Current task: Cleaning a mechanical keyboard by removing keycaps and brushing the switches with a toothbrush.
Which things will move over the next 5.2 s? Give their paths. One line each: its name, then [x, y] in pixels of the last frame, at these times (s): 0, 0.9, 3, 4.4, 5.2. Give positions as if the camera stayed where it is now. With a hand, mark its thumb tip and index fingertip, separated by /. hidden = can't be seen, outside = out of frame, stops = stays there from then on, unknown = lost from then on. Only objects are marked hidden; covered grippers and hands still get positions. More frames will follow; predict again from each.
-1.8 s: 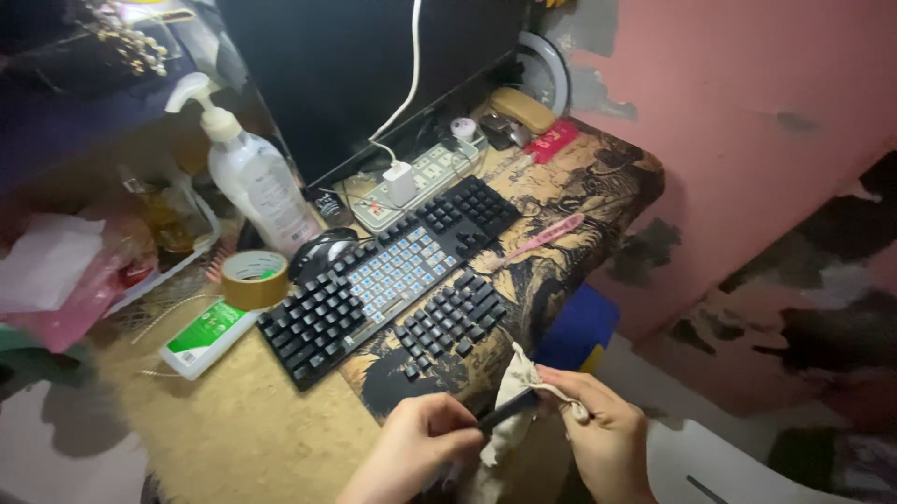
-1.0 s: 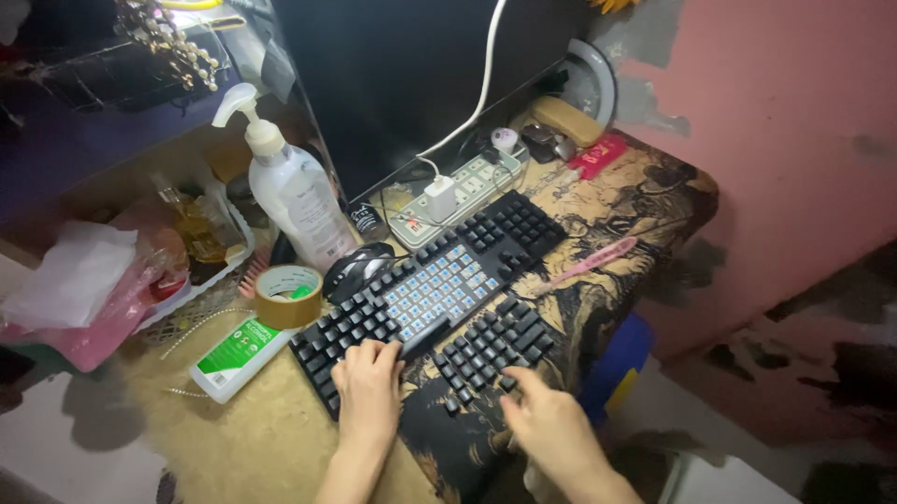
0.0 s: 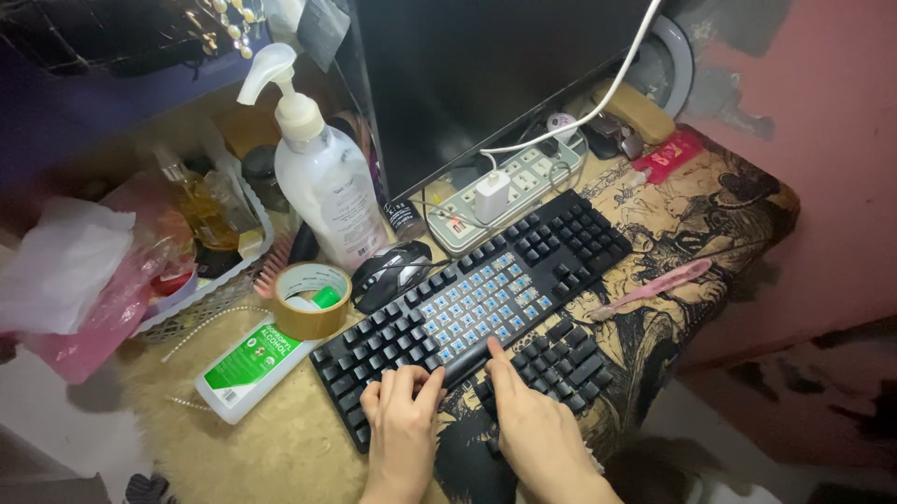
black spacebar keycap: [467, 361] [459, 363] [488, 382] stops
beige cleaning cloth: [589, 502] [589, 502] hidden [633, 463] [687, 468]
left hand: [441, 395]/[441, 370] [438, 416]/[433, 377] outside/[616, 479] [612, 458]/[584, 421] [662, 467]/[637, 411]

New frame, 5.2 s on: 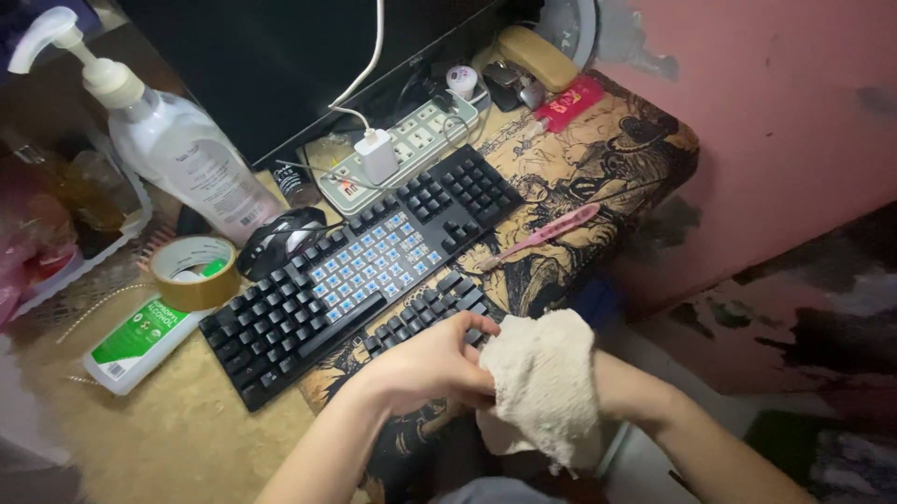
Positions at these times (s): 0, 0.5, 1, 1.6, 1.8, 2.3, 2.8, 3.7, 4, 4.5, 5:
beige cleaning cloth: [541, 385] [540, 378] [541, 369] [549, 376] [543, 382] [545, 384] [542, 379] [556, 370] stops
small black keycap: [476, 340] [478, 336] [489, 346] [502, 359] [497, 359] [484, 357] [442, 334] [389, 281] stops
left hand: [497, 382]/[495, 337] [497, 376]/[503, 333] [495, 365]/[496, 328] [500, 364]/[499, 333] [503, 379]/[505, 345] [480, 368]/[495, 338] [449, 346]/[442, 327] [396, 290]/[388, 274] [393, 291]/[385, 273] [391, 292]/[383, 279] [388, 295]/[383, 282]
right hand: [518, 405]/[496, 377] [515, 395]/[494, 356] [530, 360]/[521, 345] [545, 363]/[521, 344] [533, 361]/[518, 357] [553, 342]/[516, 344] [546, 344]/[516, 350] [571, 338]/[538, 352] [570, 341]/[538, 354] stops

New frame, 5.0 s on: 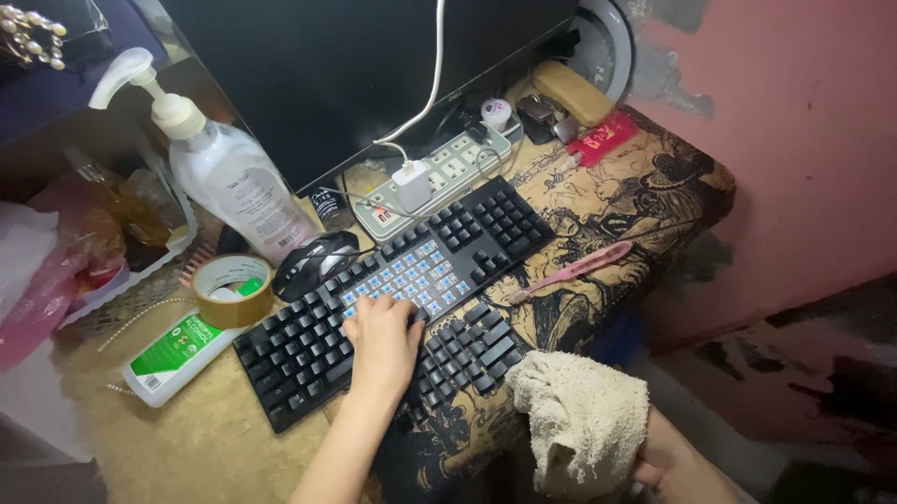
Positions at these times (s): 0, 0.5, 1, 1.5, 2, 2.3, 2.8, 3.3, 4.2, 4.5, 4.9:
beige cleaning cloth: [582, 417] [577, 417] [580, 420] [580, 421] [592, 420] [604, 424] [603, 428] [599, 427] [590, 423] [608, 439] [620, 445]
small black keycap: hidden hidden hidden hidden hidden hidden [470, 375] [543, 404] [560, 424] [565, 431] [570, 422]
left hand: [418, 327]/[414, 314] [413, 322]/[412, 315] [412, 336]/[414, 326] [409, 337]/[410, 326] [479, 396]/[469, 379] [489, 403]/[481, 383] [469, 410]/[481, 384] [555, 417]/[557, 399] [553, 413]/[546, 399] [553, 420]/[549, 400] [580, 450]/[580, 406]
right hand: [596, 389]/[565, 392] [590, 385]/[559, 387] [592, 384]/[562, 385] [596, 382]/[566, 383] [608, 386]/[576, 384] [634, 396]/[601, 391] [619, 400]/[587, 396] [559, 433]/[554, 404] [565, 440]/[559, 406] [600, 420]/[583, 399] [595, 459]/[571, 422]

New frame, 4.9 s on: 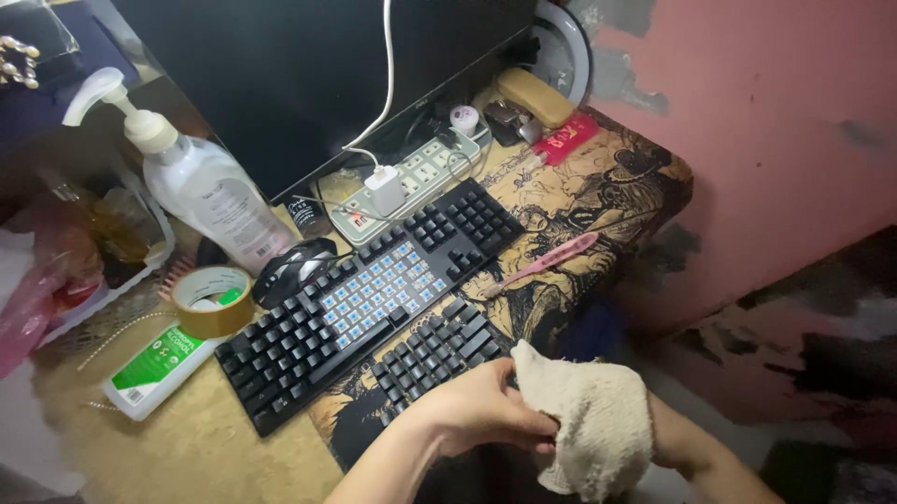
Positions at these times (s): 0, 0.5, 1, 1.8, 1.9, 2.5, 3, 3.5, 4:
beige cleaning cloth: [590, 420] [587, 412] [585, 408] [605, 417] [598, 419] [597, 404] [572, 390] [566, 399] [565, 403]
small black keycap: [542, 402] [547, 391] [549, 391] [569, 398] [565, 393] [444, 316] [409, 301] stops
left hand: [549, 424]/[551, 386] [542, 401]/[530, 367] [546, 401]/[544, 365] [559, 409]/[561, 387] [560, 406]/[557, 385] [444, 320]/[437, 318] [410, 312]/[404, 300] [410, 312]/[406, 302] [413, 320]/[403, 298]
right hand: [567, 435]/[544, 402] [572, 407]/[558, 392] [578, 394]/[569, 381] [626, 391]/[596, 385] [618, 389]/[587, 382] [594, 363]/[572, 361] [574, 356]/[553, 353] [565, 362]/[545, 359] [569, 362]/[547, 358]

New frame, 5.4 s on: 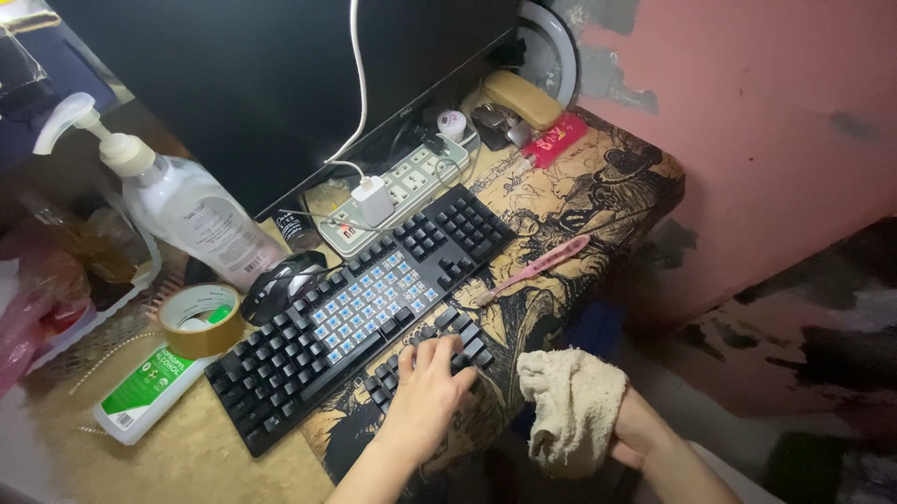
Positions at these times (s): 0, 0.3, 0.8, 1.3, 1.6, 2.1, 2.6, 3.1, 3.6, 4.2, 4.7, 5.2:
beige cleaning cloth: [570, 406] [574, 401] [566, 408] [564, 417] [569, 410] [561, 414] [567, 408] [559, 400] [561, 402] [568, 393] [575, 388] [567, 397]
small black keycap: hidden [522, 397] [522, 399] [523, 401] [522, 402] [527, 411] [532, 420] [528, 402] [524, 386] [519, 380] [515, 375] [493, 355]
left hand: [464, 400]/[470, 375] [520, 412]/[521, 388] [521, 403]/[523, 384] [513, 403]/[497, 370] [507, 400]/[498, 368] [519, 425]/[518, 371] [520, 408]/[518, 368] [515, 385]/[513, 350] [524, 396]/[513, 352] [520, 391]/[515, 355] [526, 391]/[530, 361] [528, 390]/[535, 341]
right hand: [572, 373]/[549, 368] [573, 378]/[548, 371] [542, 425]/[534, 389] [548, 413]/[537, 389] [549, 404]/[537, 377] [539, 408]/[516, 386] [532, 432]/[507, 409] [553, 380]/[537, 366] [551, 384]/[541, 368] [554, 400]/[546, 364] [586, 370]/[568, 348] [551, 378]/[538, 358]

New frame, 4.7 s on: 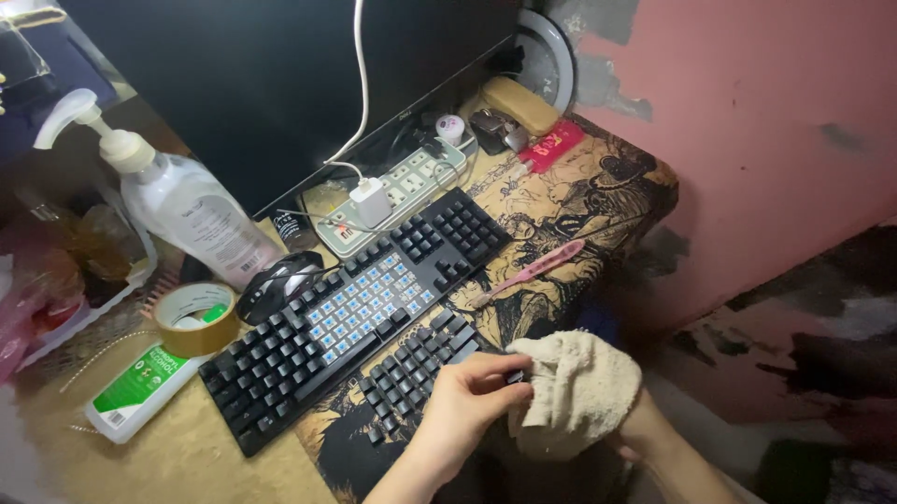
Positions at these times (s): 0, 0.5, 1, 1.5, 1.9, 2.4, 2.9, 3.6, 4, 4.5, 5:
beige cleaning cloth: [575, 392] [566, 400] [598, 390] [589, 385] [588, 386] [584, 388] [583, 390] [578, 388] stops
small black keycap: [516, 377] [494, 357] [474, 339] [415, 302] stops
left hand: [526, 393]/[531, 363] [528, 393]/[536, 344] [475, 351]/[471, 329] [421, 311]/[411, 298] [422, 314]/[412, 300] [423, 312]/[416, 303] [414, 308]/[408, 294] [417, 313]/[419, 305] stops
right hand: [585, 374]/[567, 352] [550, 381]/[538, 361] [627, 368]/[596, 349] [613, 342]/[563, 339] [621, 344]/[569, 342] [613, 351]/[566, 347] [611, 354]/[566, 350] [607, 355]/[561, 350] [604, 358]/[558, 353] [606, 357]/[561, 354] [600, 356]/[554, 351]

